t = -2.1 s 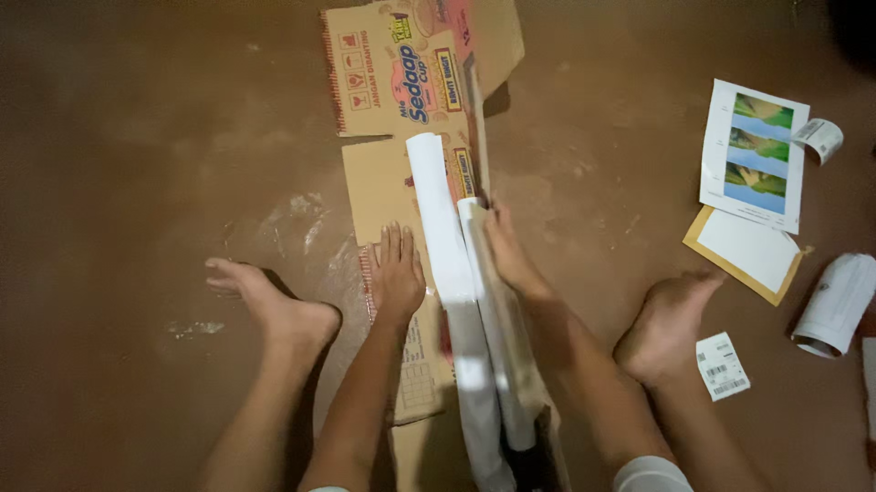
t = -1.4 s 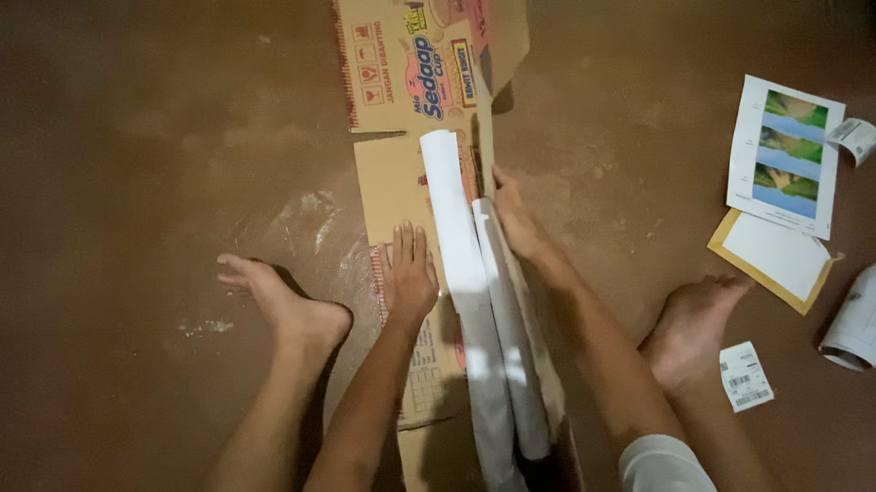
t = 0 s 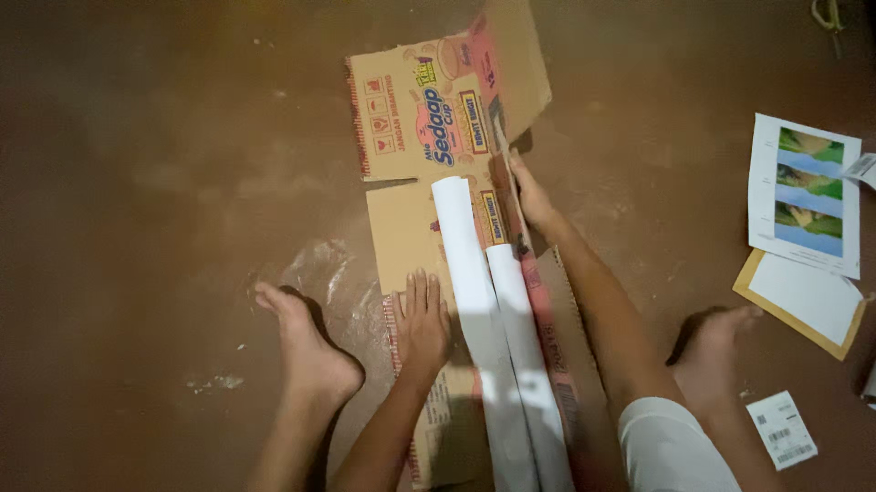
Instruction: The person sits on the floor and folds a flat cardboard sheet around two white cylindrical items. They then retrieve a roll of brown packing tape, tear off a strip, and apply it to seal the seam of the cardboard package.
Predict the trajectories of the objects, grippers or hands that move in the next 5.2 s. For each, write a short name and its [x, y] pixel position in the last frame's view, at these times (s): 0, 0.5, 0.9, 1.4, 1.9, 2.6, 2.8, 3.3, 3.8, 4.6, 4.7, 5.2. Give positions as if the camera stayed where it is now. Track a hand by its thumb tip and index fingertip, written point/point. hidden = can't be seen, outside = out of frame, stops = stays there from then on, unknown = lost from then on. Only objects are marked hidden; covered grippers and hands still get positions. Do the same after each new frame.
printed brown cardboard sheet: [474, 290] [474, 294] [475, 292] [465, 289] [464, 292] [478, 307] [474, 308] [469, 307] [472, 309] [480, 309] [480, 311] [480, 332]
left hand: [442, 304]/[431, 275] [443, 324]/[432, 283] [447, 311]/[433, 280] [448, 314]/[433, 282] [447, 307]/[433, 278] [446, 310]/[433, 280] [445, 309]/[433, 280] [445, 311]/[434, 281] [446, 311]/[435, 282] [452, 310]/[438, 281] [449, 325]/[424, 290] [437, 436]/[401, 414]
right hand: [511, 157]/[495, 159] [479, 171]/[498, 148] [470, 176]/[508, 138] [447, 180]/[473, 136] [486, 156]/[503, 134] [532, 295]/[525, 272] [520, 302]/[520, 273] [505, 302]/[521, 272] [526, 322]/[529, 289] [530, 346]/[543, 311] [543, 352]/[550, 323] [553, 395]/[559, 355]

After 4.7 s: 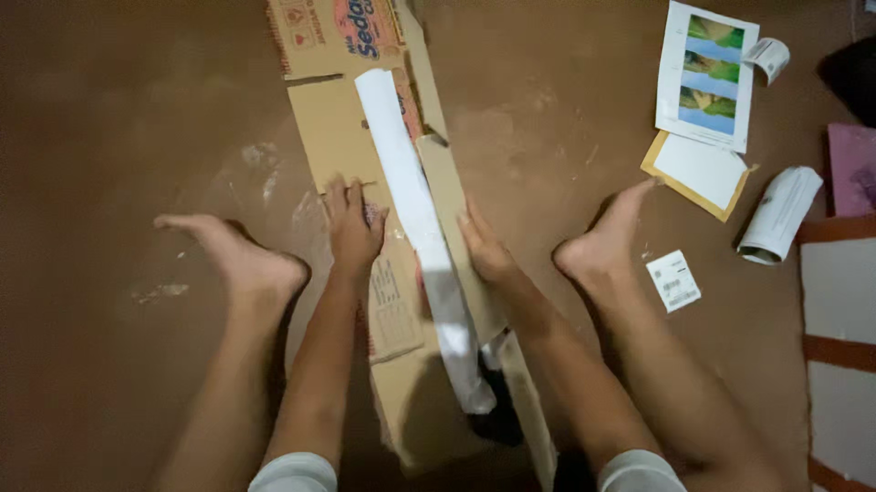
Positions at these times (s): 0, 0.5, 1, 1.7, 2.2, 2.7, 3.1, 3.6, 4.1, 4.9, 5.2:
long white wrapped roll: [427, 239] [427, 239] [427, 239] [427, 239] [427, 239] [427, 239] [382, 129] [367, 137] [364, 139] stops
left hand: [381, 209]/[354, 178] [377, 305]/[343, 293] [437, 290]/[423, 260] [480, 306]/[438, 262] [475, 302]/[440, 262] [456, 290]/[427, 260] [460, 278]/[408, 258] [464, 271]/[411, 251] [476, 270]/[416, 251] [443, 261]/[434, 249] [428, 273]/[433, 262]
right hand: [464, 217]/[472, 197] [472, 249]/[479, 220] [460, 252]/[474, 219] [434, 268]/[459, 228] [430, 269]/[458, 229] [452, 255]/[463, 225] [471, 248]/[467, 224] [499, 234]/[484, 227] [495, 241]/[478, 233] [449, 275]/[467, 230] [450, 278]/[468, 242]

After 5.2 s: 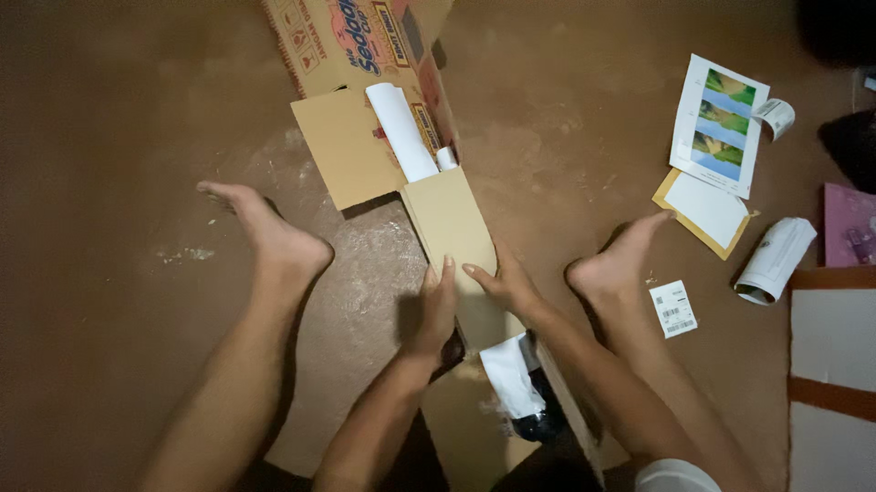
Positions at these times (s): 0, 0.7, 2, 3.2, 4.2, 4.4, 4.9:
long white wrapped roll: [401, 133] [416, 171] [411, 149] stops
left hand: [448, 260]/[450, 254] [431, 244]/[426, 235] [436, 256]/[480, 251] [462, 339]/[476, 273] [481, 351]/[469, 273] [479, 369]/[464, 281] [491, 364]/[470, 287]
right hand: [466, 269]/[485, 240] [514, 386]/[524, 344] [415, 442]/[419, 399] [539, 369]/[552, 338] [485, 390]/[532, 345] [491, 392]/[534, 343] [483, 399]/[530, 348]

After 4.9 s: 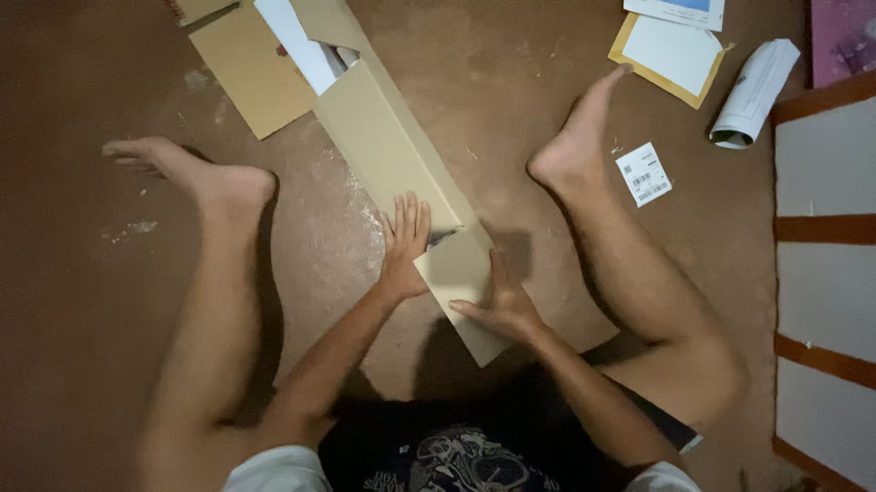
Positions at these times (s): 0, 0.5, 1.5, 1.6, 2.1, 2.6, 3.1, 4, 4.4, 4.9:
printed brown cardboard sheet: [364, 109] [378, 109] [390, 137] [384, 135] [375, 135] [377, 131] [377, 133] [374, 130] stops
long white wrapped roll: [297, 48] [337, 46] [312, 131] stops
left hand: [461, 274]/[422, 202] [419, 279]/[364, 245] [422, 292]/[404, 263] [424, 290]/[404, 261] [401, 289]/[425, 252] [387, 285]/[402, 276] [411, 286]/[411, 277] [423, 308]/[419, 287] [425, 295]/[431, 278] [395, 293]/[414, 283]
right hand: [455, 308]/[498, 250] [420, 318]/[457, 269] [470, 289]/[474, 267] [465, 294]/[471, 265] [421, 317]/[464, 268] [415, 314]/[459, 267] [416, 311]/[463, 266] [416, 318]/[470, 274] [416, 315]/[465, 265] [407, 311]/[463, 266]

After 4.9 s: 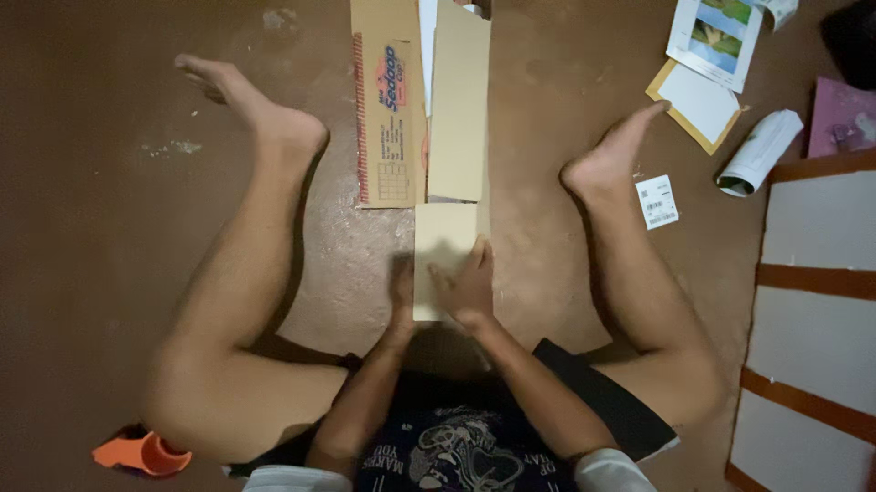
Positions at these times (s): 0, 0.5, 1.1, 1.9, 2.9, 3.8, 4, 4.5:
printed brown cardboard sheet: [433, 90] [431, 88] [434, 85] [430, 88] [428, 88] [429, 70] stops
left hand: [417, 250]/[436, 245] [417, 255]/[416, 241] [431, 248]/[426, 243] [446, 231]/[422, 220] [469, 227]/[422, 215] [460, 287]/[449, 277] [468, 295]/[458, 274] [476, 304]/[460, 272]
right hand: [427, 268]/[485, 237] [436, 268]/[479, 240] [438, 255]/[490, 234] [435, 262]/[482, 230] [441, 255]/[490, 218] [453, 266]/[501, 228] [450, 262]/[502, 224] [448, 260]/[491, 226]

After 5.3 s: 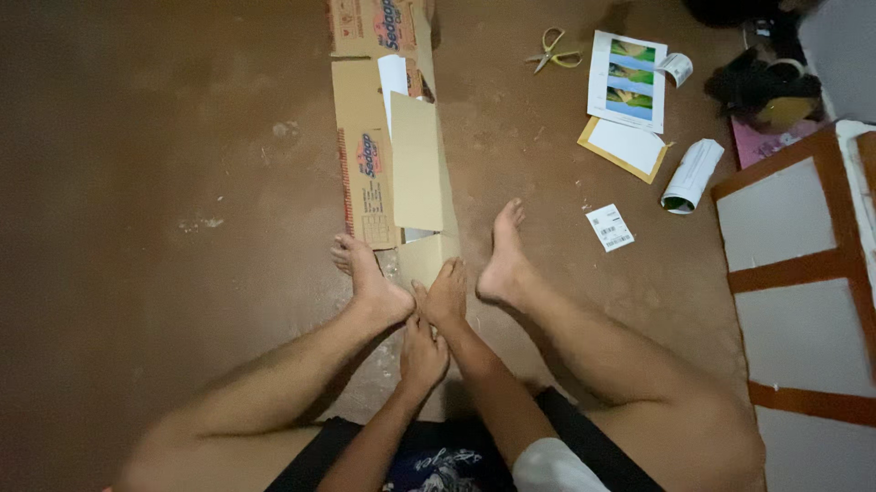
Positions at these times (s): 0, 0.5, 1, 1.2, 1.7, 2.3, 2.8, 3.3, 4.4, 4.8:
roll of brown packing tape: hidden hidden outside outside [532, 76] [486, 85] outside [428, 62] [442, 56] [433, 121]
left hand: [440, 331]/[423, 305] [438, 332]/[424, 306] [447, 334]/[433, 322] [487, 296]/[483, 287] [355, 202]/[351, 223] [349, 202]/[348, 237] [439, 246]/[451, 247] [385, 229]/[438, 194] [409, 306]/[409, 224] [396, 308]/[401, 224]
right hand: [413, 280]/[455, 252] [417, 280]/[449, 250] [445, 232]/[469, 227] [510, 190]/[522, 189] [565, 155]/[569, 126] [506, 197]/[497, 167] [486, 216]/[485, 188] [484, 344]/[463, 277] [477, 305]/[495, 233] [458, 300]/[480, 231]

